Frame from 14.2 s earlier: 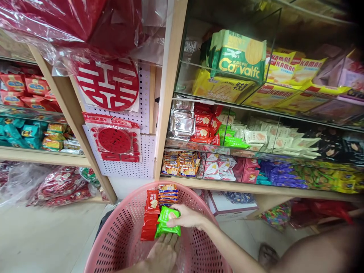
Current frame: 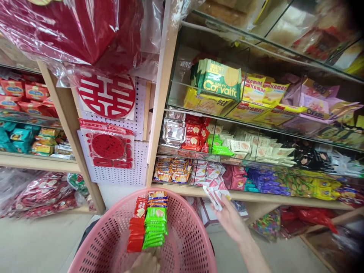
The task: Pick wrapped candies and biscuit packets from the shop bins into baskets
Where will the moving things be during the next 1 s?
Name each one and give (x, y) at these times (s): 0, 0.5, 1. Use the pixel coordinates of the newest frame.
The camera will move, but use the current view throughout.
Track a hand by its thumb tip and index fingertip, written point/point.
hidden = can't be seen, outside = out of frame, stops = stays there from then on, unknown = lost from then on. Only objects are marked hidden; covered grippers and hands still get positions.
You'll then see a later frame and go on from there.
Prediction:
bunch of white and pink snack packets: (215, 197) (183, 241) hidden
right hand: (221, 196)/(217, 192) (183, 238)/(184, 239) unknown

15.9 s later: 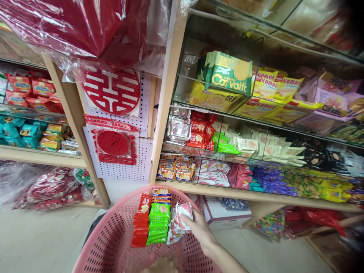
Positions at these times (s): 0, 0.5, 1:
bunch of white and pink snack packets: (184, 216) (181, 213) (179, 211)

